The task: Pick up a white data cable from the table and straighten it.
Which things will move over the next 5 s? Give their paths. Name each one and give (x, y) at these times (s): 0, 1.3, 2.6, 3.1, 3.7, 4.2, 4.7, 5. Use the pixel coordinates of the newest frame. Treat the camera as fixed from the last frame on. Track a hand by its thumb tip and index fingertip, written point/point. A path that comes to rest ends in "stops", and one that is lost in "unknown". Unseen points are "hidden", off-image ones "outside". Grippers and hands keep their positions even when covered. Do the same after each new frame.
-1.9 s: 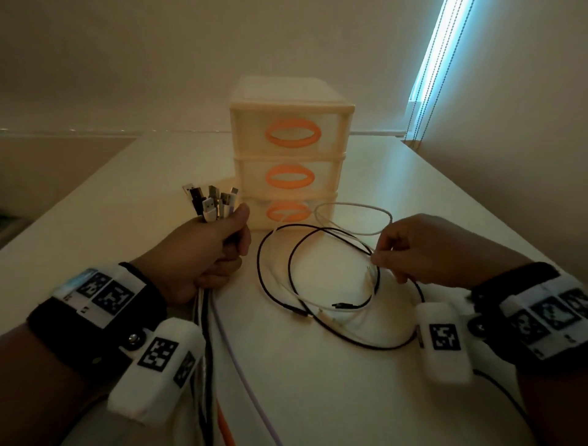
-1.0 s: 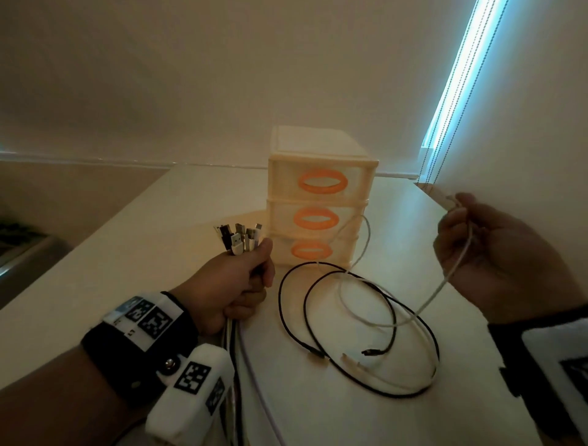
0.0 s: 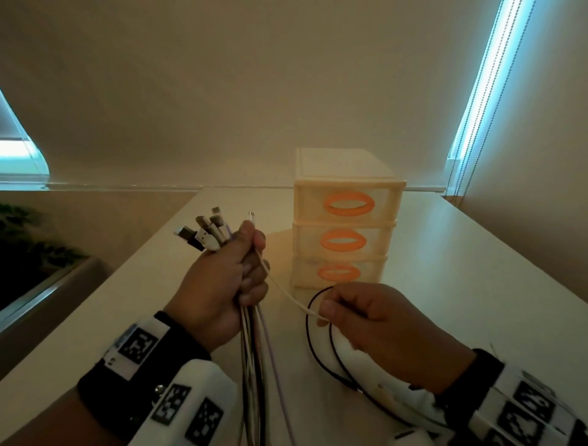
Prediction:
white data cable: (299, 303) (294, 280) (301, 278) (291, 285) (331, 328) (286, 277) (279, 283) (325, 326)
bundle of multicolored cables: (252, 326) (258, 331) (264, 330) (252, 331) (283, 351) (253, 327) (235, 324) (279, 342)
left hand: (252, 222)/(264, 248) (273, 235)/(283, 266) (272, 230)/(282, 260) (257, 225)/(263, 248) (334, 279)/(328, 320) (249, 220)/(257, 242) (255, 209)/(252, 232) (319, 265)/(319, 301)
right hand: (323, 303)/(324, 325) (314, 293)/(309, 313) (320, 306)/(303, 302) (333, 312)/(334, 329) (352, 263)/(353, 284) (333, 300)/(337, 327) (360, 295)/(363, 322) (347, 262)/(344, 270)

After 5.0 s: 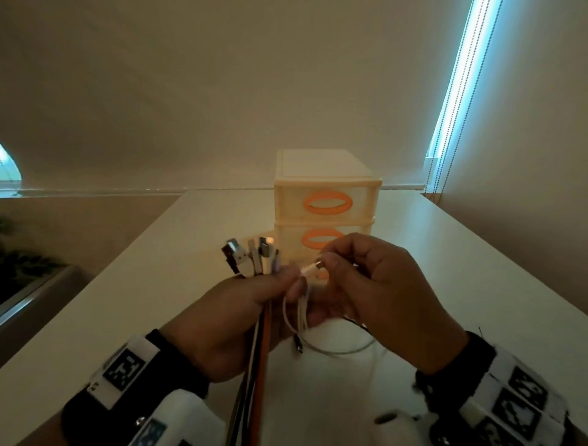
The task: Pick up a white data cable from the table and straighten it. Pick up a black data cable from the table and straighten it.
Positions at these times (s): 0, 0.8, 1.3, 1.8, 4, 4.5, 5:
white data cable: (304, 322) (255, 271) (296, 302) (272, 287) hidden (249, 262) hidden
bundle of multicolored cables: (259, 340) (223, 323) (257, 340) (242, 337) hidden (216, 347) hidden
left hand: (297, 263)/(297, 298) (218, 212)/(217, 232) (290, 250)/(290, 287) (240, 230)/(246, 253) unknown
right hand: (325, 259)/(322, 267) (323, 292)/(332, 317) (338, 244)/(337, 255) (292, 311)/(303, 331) unknown

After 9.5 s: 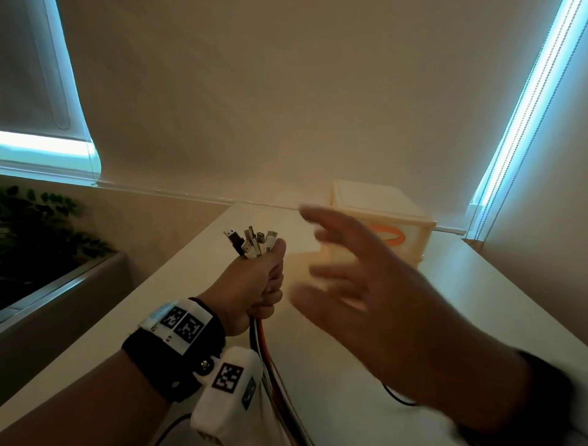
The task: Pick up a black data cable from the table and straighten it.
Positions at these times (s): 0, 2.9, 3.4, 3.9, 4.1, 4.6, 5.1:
black data cable: (395, 395) (395, 395) (395, 395) (395, 395) (395, 395) (398, 359) (347, 367)
bundle of multicolored cables: hidden hidden hidden hidden (282, 360) (277, 347) (296, 346)

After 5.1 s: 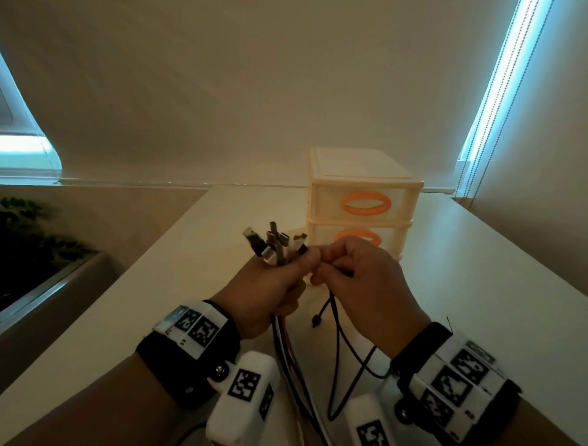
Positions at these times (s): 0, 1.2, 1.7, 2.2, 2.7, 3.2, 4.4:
black data cable: (342, 345) (368, 295) (337, 318) (327, 308) (346, 295) (334, 285) (329, 274)
bundle of multicolored cables: (280, 336) (267, 321) (287, 324) (283, 324) (287, 331) (284, 325) (293, 329)
left hand: (313, 252)/(324, 266) (286, 223)/(277, 254) (273, 229)/(282, 255) (260, 224)/(270, 247) (315, 250)/(301, 284) (255, 218)/(266, 244) (288, 228)/(290, 262)
right hand: (316, 263)/(321, 260) (355, 279)/(354, 294) (320, 290)/(325, 310) (320, 301)/(317, 319) (352, 247)/(359, 261) (326, 286)/(343, 325) (324, 279)/(315, 282)

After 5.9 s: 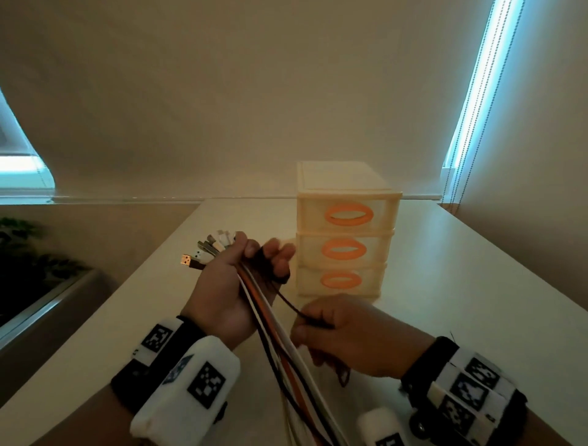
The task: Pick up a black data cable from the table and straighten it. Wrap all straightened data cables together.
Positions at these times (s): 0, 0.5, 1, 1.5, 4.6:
black data cable: (292, 305) (290, 291) (335, 323) (327, 280) hidden
bundle of multicolored cables: (276, 338) (267, 336) (271, 351) (289, 343) hidden
left hand: (243, 231)/(252, 256) (240, 227)/(239, 250) (316, 291)/(298, 316) (307, 267)/(305, 292) unknown
right hand: (293, 327)/(293, 343) (334, 287)/(321, 280) (376, 239)/(374, 231) (383, 219)/(393, 209) unknown

